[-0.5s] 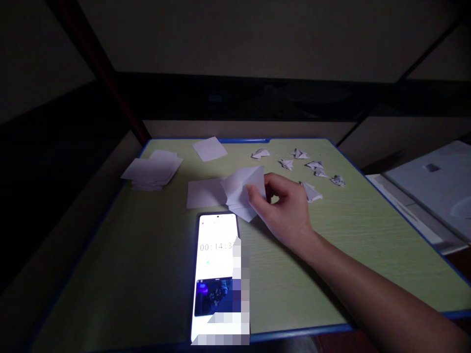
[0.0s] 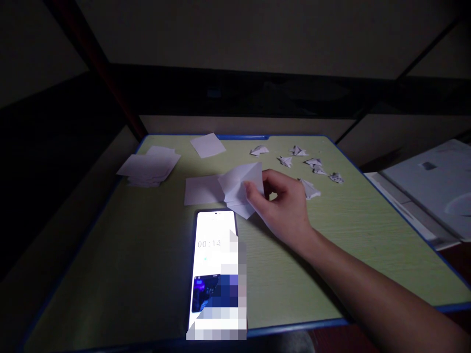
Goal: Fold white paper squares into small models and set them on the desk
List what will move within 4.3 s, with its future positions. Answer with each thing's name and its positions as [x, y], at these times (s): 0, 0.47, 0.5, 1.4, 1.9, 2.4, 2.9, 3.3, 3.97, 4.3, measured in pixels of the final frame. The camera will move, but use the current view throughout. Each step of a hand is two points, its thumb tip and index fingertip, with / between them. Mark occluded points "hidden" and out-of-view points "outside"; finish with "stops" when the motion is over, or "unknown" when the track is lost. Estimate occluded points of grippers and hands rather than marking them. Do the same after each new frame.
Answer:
right hand: [248, 185]/[253, 196] [249, 186]/[255, 198] [250, 185]/[256, 198] [245, 189]/[250, 200] [244, 190]/[251, 201] [245, 191]/[251, 199] [244, 190]/[254, 202] [245, 190]/[254, 203] [244, 190]/[250, 201] [239, 189]/[240, 195]

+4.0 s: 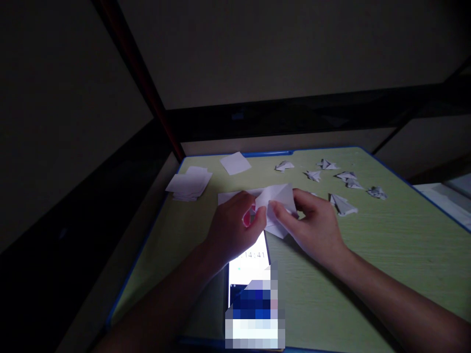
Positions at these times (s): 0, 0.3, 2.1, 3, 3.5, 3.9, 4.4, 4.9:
right hand: [274, 204]/[281, 215] [270, 204]/[271, 208] [270, 204]/[277, 214] [272, 202]/[278, 212] [275, 199]/[281, 208] [274, 200]/[282, 211] stops

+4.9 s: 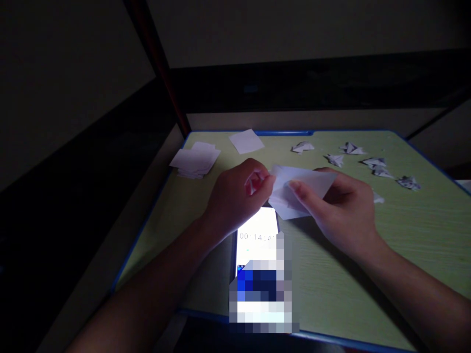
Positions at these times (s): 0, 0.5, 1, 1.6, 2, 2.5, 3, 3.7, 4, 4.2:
partly folded white paper: [297, 190] [298, 191] [296, 191] [297, 191] [297, 190] [296, 191] [296, 190] [295, 189] [293, 191] [282, 188]
left hand: [271, 182]/[265, 184] [271, 183]/[266, 185] [270, 184]/[266, 186] [271, 184]/[266, 185] [273, 184]/[267, 185] [273, 185]/[267, 184] [273, 185]/[266, 183] [274, 183]/[266, 182] [279, 188]/[277, 187] [272, 184]/[269, 189]
right hand: [290, 186]/[299, 196] [290, 187]/[299, 196] [288, 189]/[299, 199] [289, 187]/[299, 195] [290, 186]/[298, 195] [289, 189]/[293, 192] [288, 189]/[294, 193] [287, 187]/[294, 192] [282, 189]/[295, 197] [283, 188]/[285, 191]

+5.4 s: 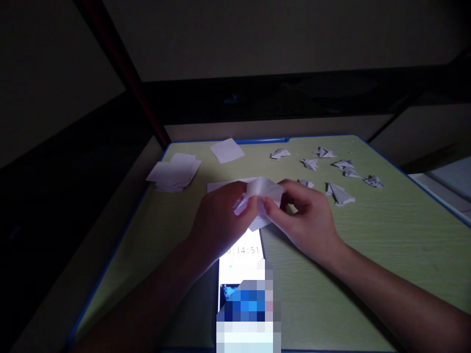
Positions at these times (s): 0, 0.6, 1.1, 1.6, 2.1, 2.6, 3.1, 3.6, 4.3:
partly folded white paper: [261, 200] [266, 202] [264, 203] [263, 204] [261, 203] [263, 199] [270, 199] [273, 200] [273, 203]
left hand: [250, 200]/[250, 202] [253, 202]/[256, 197] [252, 203]/[252, 203] [254, 202]/[256, 195] [252, 201]/[255, 196] [257, 197]/[256, 195] [246, 183]/[259, 202] [264, 198]/[266, 201] [266, 197]/[267, 194]
right hand: [264, 201]/[271, 211] [263, 199]/[265, 204] [262, 201]/[265, 205] [263, 202]/[270, 209] [263, 205]/[273, 211] [263, 203]/[270, 205] [273, 198]/[279, 202] [269, 201]/[274, 201] [264, 199]/[274, 195]

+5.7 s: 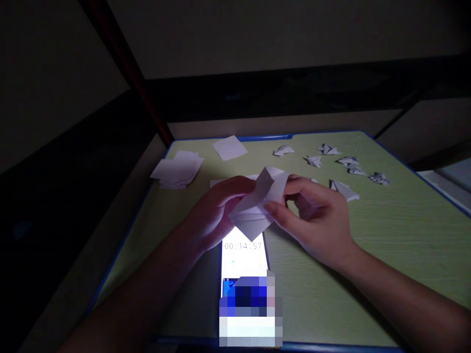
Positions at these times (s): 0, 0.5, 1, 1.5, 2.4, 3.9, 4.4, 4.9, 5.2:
partly folded white paper: [258, 204] [255, 204] [259, 211] [261, 206] [261, 206] [268, 187] [272, 191] [278, 185] [269, 190]
left hand: [260, 186]/[259, 194] [257, 183]/[261, 193] [268, 193]/[268, 201] [263, 194]/[259, 203] [261, 192]/[256, 200] [258, 182]/[254, 193] [260, 183]/[257, 194] [270, 188]/[260, 185] [259, 190]/[254, 187]
right hand: [264, 205]/[275, 209] [273, 196]/[278, 197] [271, 193]/[274, 193] [271, 194]/[274, 196] [274, 194]/[277, 188] [283, 183]/[278, 198] [267, 199]/[275, 197] [277, 183]/[284, 183] [274, 187]/[279, 181]

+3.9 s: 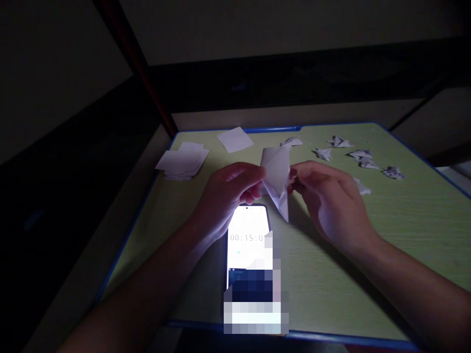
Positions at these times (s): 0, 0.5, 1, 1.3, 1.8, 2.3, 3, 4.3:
partly folded white paper: [277, 178] [280, 182] [287, 176] [277, 182] [273, 186] [273, 186] [272, 188] [273, 192]
left hand: [266, 173]/[262, 185] [269, 173]/[264, 186] [279, 179]/[268, 176] [266, 182]/[262, 179] [262, 181]/[261, 182] [262, 181]/[261, 182] [261, 185]/[257, 189] [266, 186]/[269, 185]
right hand: [293, 174]/[287, 189] [275, 190]/[284, 188] [286, 174]/[293, 175] [282, 178]/[288, 172] [278, 183]/[283, 186] [279, 185]/[291, 192] [277, 186]/[284, 188] [275, 187]/[277, 188]

